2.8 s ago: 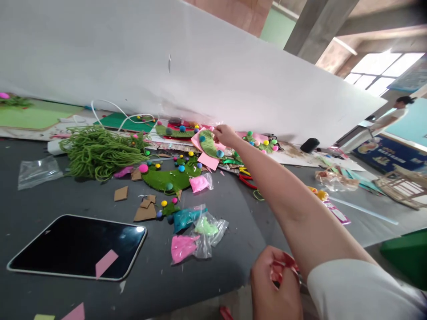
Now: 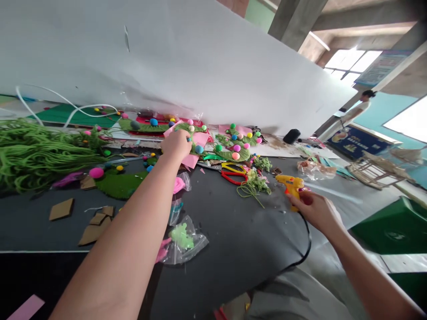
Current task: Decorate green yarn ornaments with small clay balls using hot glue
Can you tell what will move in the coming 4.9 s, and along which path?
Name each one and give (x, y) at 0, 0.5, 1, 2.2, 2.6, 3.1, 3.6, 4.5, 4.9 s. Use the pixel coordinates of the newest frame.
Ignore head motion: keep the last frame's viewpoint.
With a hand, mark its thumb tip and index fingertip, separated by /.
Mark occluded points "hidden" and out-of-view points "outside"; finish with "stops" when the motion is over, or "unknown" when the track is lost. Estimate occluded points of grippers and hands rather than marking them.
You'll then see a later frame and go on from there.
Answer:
green yarn crescent ornament with clay balls: (192, 140) (189, 141) hidden (188, 143) (193, 136) (189, 132) (191, 134) (197, 138) (190, 142)
yellow hot glue gun: (292, 186) (245, 140) (207, 126) (210, 113) (222, 116) (230, 118) (273, 144) (303, 194) (310, 195)
left hand: (192, 142)/(187, 137) (188, 129)/(182, 126) unknown
right hand: (287, 194)/(299, 202) (238, 147)/(245, 158) (200, 129)/(205, 137) (208, 122)/(214, 127) (219, 124)/(225, 129) (226, 128)/(233, 135) (266, 152)/(270, 162) (293, 200)/(307, 215) (308, 208)/(310, 213)

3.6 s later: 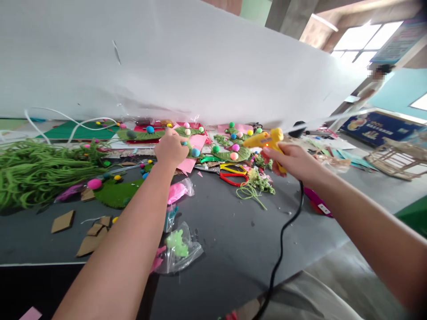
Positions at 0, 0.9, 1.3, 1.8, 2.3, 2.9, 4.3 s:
yellow hot glue gun: (268, 141) (309, 192) (323, 197) (344, 207) (320, 195) (335, 210) (335, 210)
tangle of green yarn scraps: (254, 186) (254, 186) (254, 186) (254, 186) (254, 186) (254, 186) (259, 196)
left hand: (181, 148)/(187, 141) (183, 138)/(186, 134) (194, 93)/(209, 72) (199, 216)/(210, 206) (245, 271)/(255, 266) (258, 295)/(268, 293) (213, 265)/(222, 259)
right hand: (261, 150)/(267, 161) (298, 198)/(314, 214) (315, 207)/(318, 213) (297, 201)/(302, 208) (306, 207)/(310, 205) (294, 198)/(290, 195) (277, 180)/(273, 175)

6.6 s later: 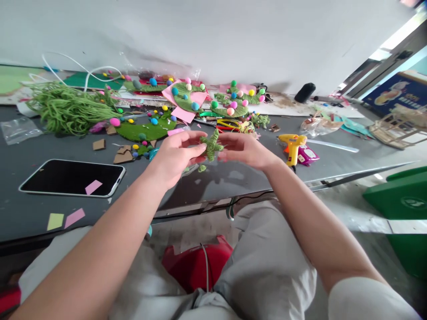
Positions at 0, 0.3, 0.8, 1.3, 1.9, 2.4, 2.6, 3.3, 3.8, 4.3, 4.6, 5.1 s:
green yarn star: (212, 145) (212, 143) (207, 137) (211, 141) (212, 145) (217, 157) (218, 157) (221, 157) (219, 157) (215, 152) (212, 150) (211, 149)
left hand: (209, 147)/(207, 137) (209, 147)/(207, 139) (203, 139)/(201, 132) (208, 143)/(205, 136) (213, 150)/(208, 143) (219, 161)/(217, 154) (221, 162)/(219, 157) (220, 162)/(216, 158) (219, 160)/(215, 156) (216, 156)/(211, 154) (214, 154)/(209, 152) (210, 154)/(209, 150)
right hand: (221, 156)/(213, 140) (215, 155)/(216, 151) (243, 132)/(242, 130) (233, 131)/(234, 133) (220, 156)/(222, 152) (226, 153)/(227, 159) (228, 152)/(230, 158) (238, 145)/(241, 152) (255, 125)/(257, 139) (240, 144)/(232, 129) (219, 158)/(219, 156) (253, 119)/(258, 135)

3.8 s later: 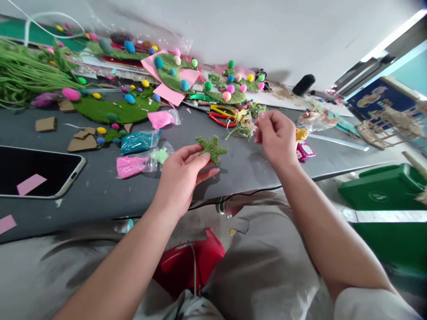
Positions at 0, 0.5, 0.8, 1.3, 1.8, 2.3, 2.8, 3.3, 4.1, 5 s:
green yarn star: (212, 149) (207, 143) (204, 140) (202, 139) (204, 141) (206, 145) (208, 148) (213, 149) (244, 139) (201, 152)
clear bag of light green clay: (161, 156) (161, 156) (161, 156) (161, 156) (161, 156) (161, 156) (161, 156) (161, 156) (161, 156) (176, 162)
left hand: (212, 153)/(207, 148) (208, 149)/(202, 145) (207, 146)/(200, 142) (201, 145)/(200, 140) (205, 145)/(196, 140) (214, 151)/(206, 142) (213, 154)/(209, 145) (218, 157)/(205, 145) (234, 203)/(244, 199) (160, 167)/(181, 156)
right hand: (259, 112)/(258, 129) (237, 135)/(228, 117) (213, 151)/(212, 149) (255, 104)/(259, 126) (231, 132)/(226, 113) (207, 139)/(209, 143) (242, 106)/(243, 124) (215, 141)/(208, 131) (243, 134)/(236, 124) (207, 152)/(208, 146)

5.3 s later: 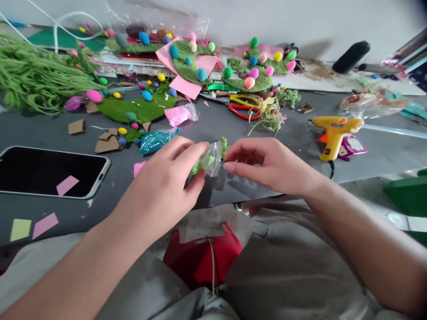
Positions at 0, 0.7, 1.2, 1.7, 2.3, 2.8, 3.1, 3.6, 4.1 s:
clear bag of light green clay: (207, 161) (216, 174) (220, 173) (218, 162) (218, 165) (211, 174) hidden (205, 160) (183, 155)
small piece of light green clay: hidden hidden hidden hidden hidden hidden hidden (240, 143) (248, 139)
left hand: (199, 170)/(210, 150) (208, 179)/(222, 160) (214, 179)/(218, 160) (210, 171)/(198, 141) (210, 170)/(198, 149) (214, 175)/(204, 156) (221, 179)/(209, 159) (203, 162)/(190, 148) (182, 159)/(176, 136)
right hand: (224, 171)/(226, 167) (225, 175)/(235, 165) (229, 172)/(247, 158) (239, 159)/(242, 155) (232, 166)/(231, 161) (221, 180)/(216, 163) (214, 184)/(215, 169) (233, 147)/(236, 148) (242, 143)/(238, 136)

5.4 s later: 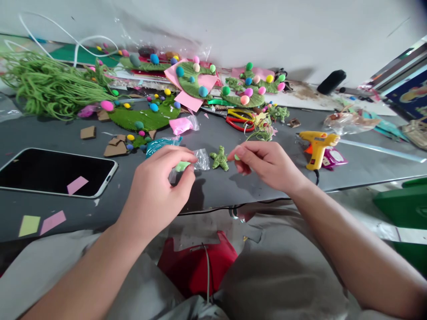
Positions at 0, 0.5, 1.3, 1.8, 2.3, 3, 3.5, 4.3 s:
clear bag of light green clay: (191, 162) (193, 161) (212, 150) (214, 158) (217, 153) (218, 154) (218, 144) (215, 151)
small piece of light green clay: (237, 157) (232, 162) (230, 163) (228, 163) hidden hidden hidden hidden
left hand: (192, 168)/(199, 167) (183, 169)/(185, 145) (206, 163)/(194, 141) (206, 160)/(200, 157) (209, 168)/(203, 146) (205, 161)/(200, 150) (200, 158)/(190, 145) (205, 159)/(194, 150)
right hand: (232, 156)/(231, 164) (226, 166)/(231, 166) (227, 154)/(226, 162) (218, 178)/(221, 169) (221, 162)/(228, 162) (212, 165)/(217, 164) (217, 153)/(228, 161) (216, 168)/(220, 159)

